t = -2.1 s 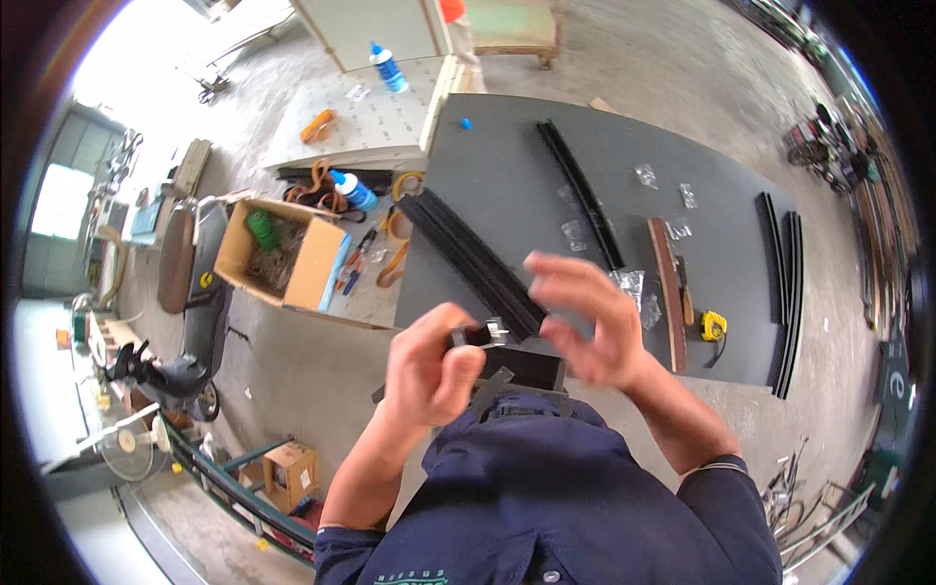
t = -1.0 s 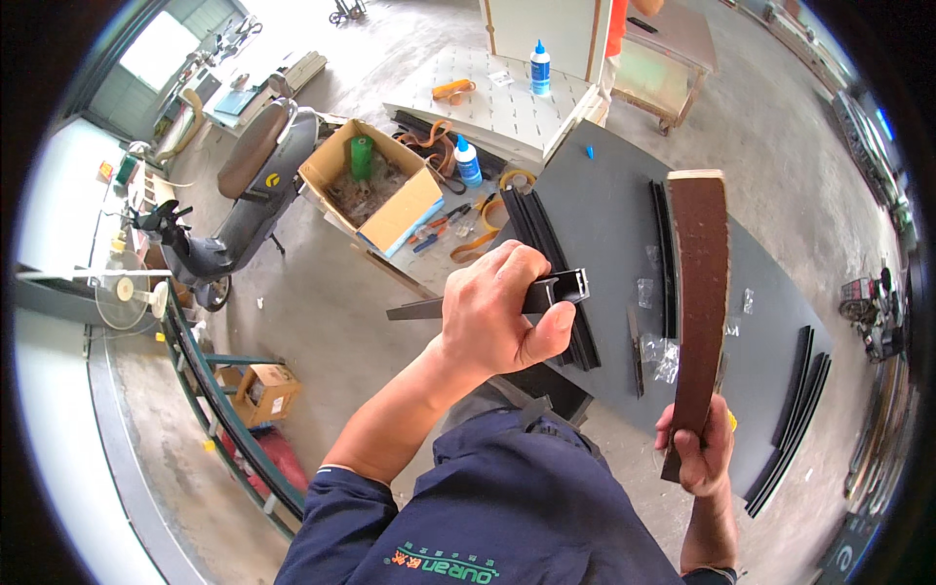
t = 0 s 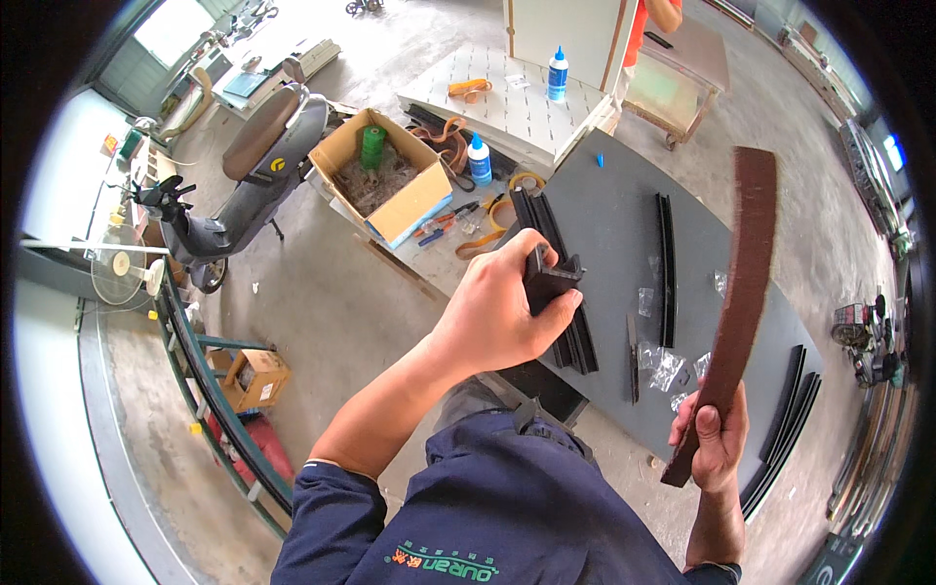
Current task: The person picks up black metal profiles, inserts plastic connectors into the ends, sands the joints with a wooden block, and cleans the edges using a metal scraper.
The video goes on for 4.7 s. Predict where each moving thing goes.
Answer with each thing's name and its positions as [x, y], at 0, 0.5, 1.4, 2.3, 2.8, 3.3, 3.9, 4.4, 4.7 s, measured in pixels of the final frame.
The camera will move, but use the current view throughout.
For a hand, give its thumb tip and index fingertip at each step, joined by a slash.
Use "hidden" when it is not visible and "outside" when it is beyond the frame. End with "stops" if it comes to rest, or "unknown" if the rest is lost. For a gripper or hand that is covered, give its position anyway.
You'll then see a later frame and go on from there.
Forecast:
black metal profile: [538, 285] [517, 310] [466, 320] [475, 346] [442, 332] [500, 295] [520, 331] [540, 337] [524, 371]
long brown wooden sanding block: [739, 314] [727, 313] [619, 336] [668, 302] [762, 321] [631, 341] [621, 337] stops
small plastic end connector: hidden hidden hidden hidden hidden hidden hidden [715, 379] [694, 379]
left hand: [575, 300]/[544, 275] [562, 329]/[551, 314] [552, 321]/[515, 305] [546, 321]/[512, 345] [521, 326]/[486, 313] [532, 316]/[500, 314] [529, 239]/[544, 293] [524, 388]/[568, 365] [543, 383]/[533, 365]
right hand: [706, 408]/[699, 390] [702, 421]/[693, 391] [653, 430]/[654, 413] [686, 411]/[667, 387] [731, 362]/[709, 351] [620, 376]/[639, 357] [514, 410]/[529, 348] [553, 395]/[538, 403] [683, 382]/[682, 377]

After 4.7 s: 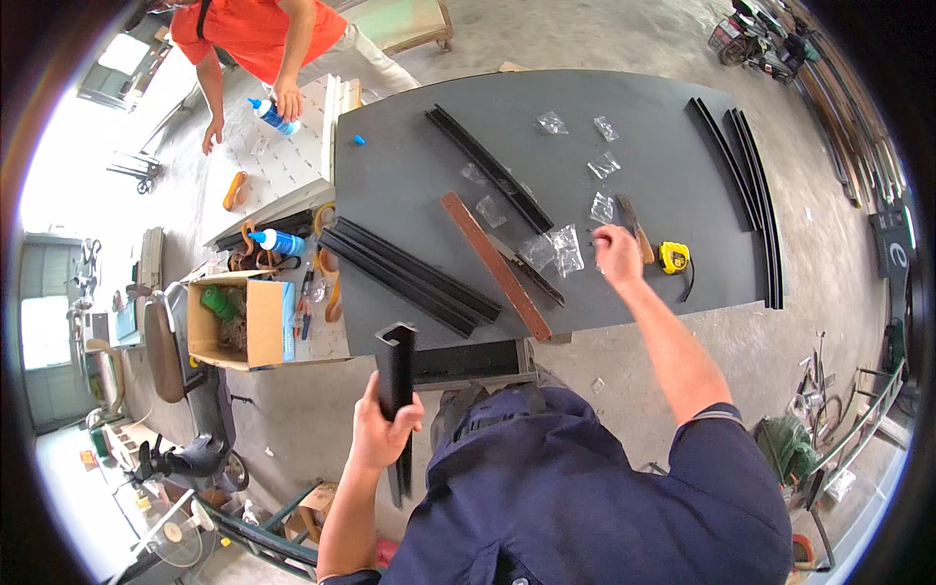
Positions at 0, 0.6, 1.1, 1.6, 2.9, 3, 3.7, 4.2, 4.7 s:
black metal profile: [396, 402] [390, 397] [397, 385] [376, 404] [384, 398] [384, 398] [376, 399] [375, 409] [372, 418]
small plastic end connector: [594, 237] [542, 270] [396, 364] [358, 412] [372, 384] [372, 384] [372, 387] [369, 408] hidden
left hand: [415, 400]/[406, 385] [395, 381]/[403, 395] [439, 387]/[406, 374] [431, 402]/[390, 386] [437, 397]/[406, 385] [437, 398]/[406, 388] [426, 403]/[396, 395] [426, 413]/[393, 402] [424, 423]/[390, 411]
right hand: [594, 243]/[590, 238] [599, 226]/[600, 221] [444, 317]/[441, 316] [407, 361]/[411, 357] [429, 340]/[417, 341] [431, 339]/[418, 342] [428, 339]/[418, 342] [420, 353]/[407, 360] unknown

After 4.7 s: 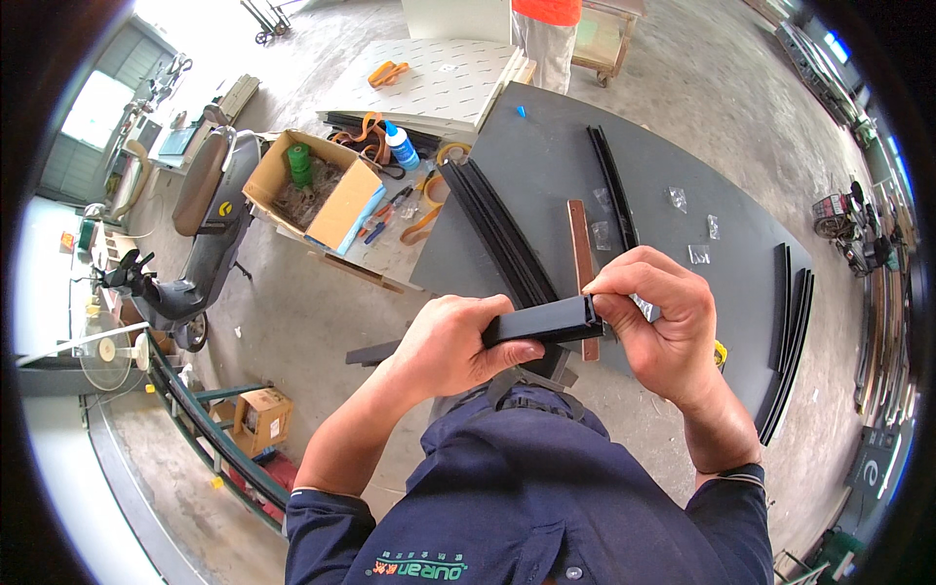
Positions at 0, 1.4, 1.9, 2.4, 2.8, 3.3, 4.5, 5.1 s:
black metal profile: [483, 331] [522, 385] [451, 324] [430, 298] [429, 275] [409, 298] [398, 305] [373, 312]
long brown wooden sanding block: [584, 276] [584, 276] [584, 276] [590, 274] [606, 248] [667, 190] [649, 247] [517, 285]
small plastic end connector: hidden hidden [459, 304] [440, 279] [437, 255] [444, 260] [461, 264] hidden
left hand: [542, 357]/[498, 335] [517, 401]/[542, 371] [440, 344]/[472, 327] [415, 306]/[454, 314] [420, 283]/[449, 292] [459, 283]/[441, 282] [444, 277]/[425, 255] [426, 273]/[407, 256]

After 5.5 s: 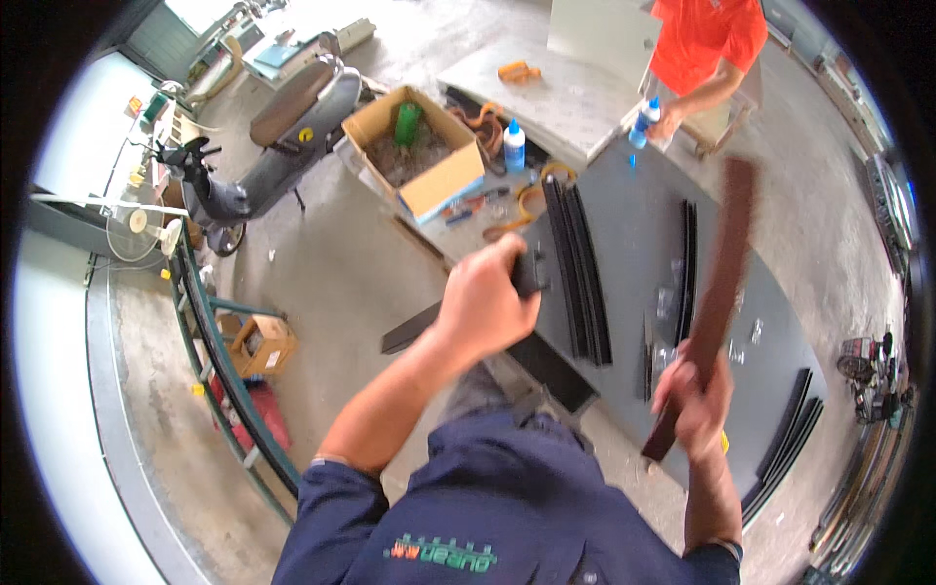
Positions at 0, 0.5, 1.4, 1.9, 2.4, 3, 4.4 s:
black metal profile: [461, 304] [505, 322] [520, 291] [509, 278] [463, 275] [525, 262] [656, 208]
long brown wooden sanding block: [717, 307] [690, 334] [719, 332] [787, 335] [701, 372] [711, 383] [711, 383]
left hand: [525, 287]/[516, 270] [539, 292]/[553, 271] [539, 291]/[538, 269] [525, 278]/[534, 251] [476, 223]/[470, 214] [534, 274]/[532, 270] [674, 330]/[681, 280]
right hand: [680, 364]/[682, 348] [671, 384]/[667, 372] [705, 398]/[694, 382] [712, 395]/[714, 383] [682, 387]/[691, 386] [643, 365]/[660, 351] [663, 372]/[668, 369]

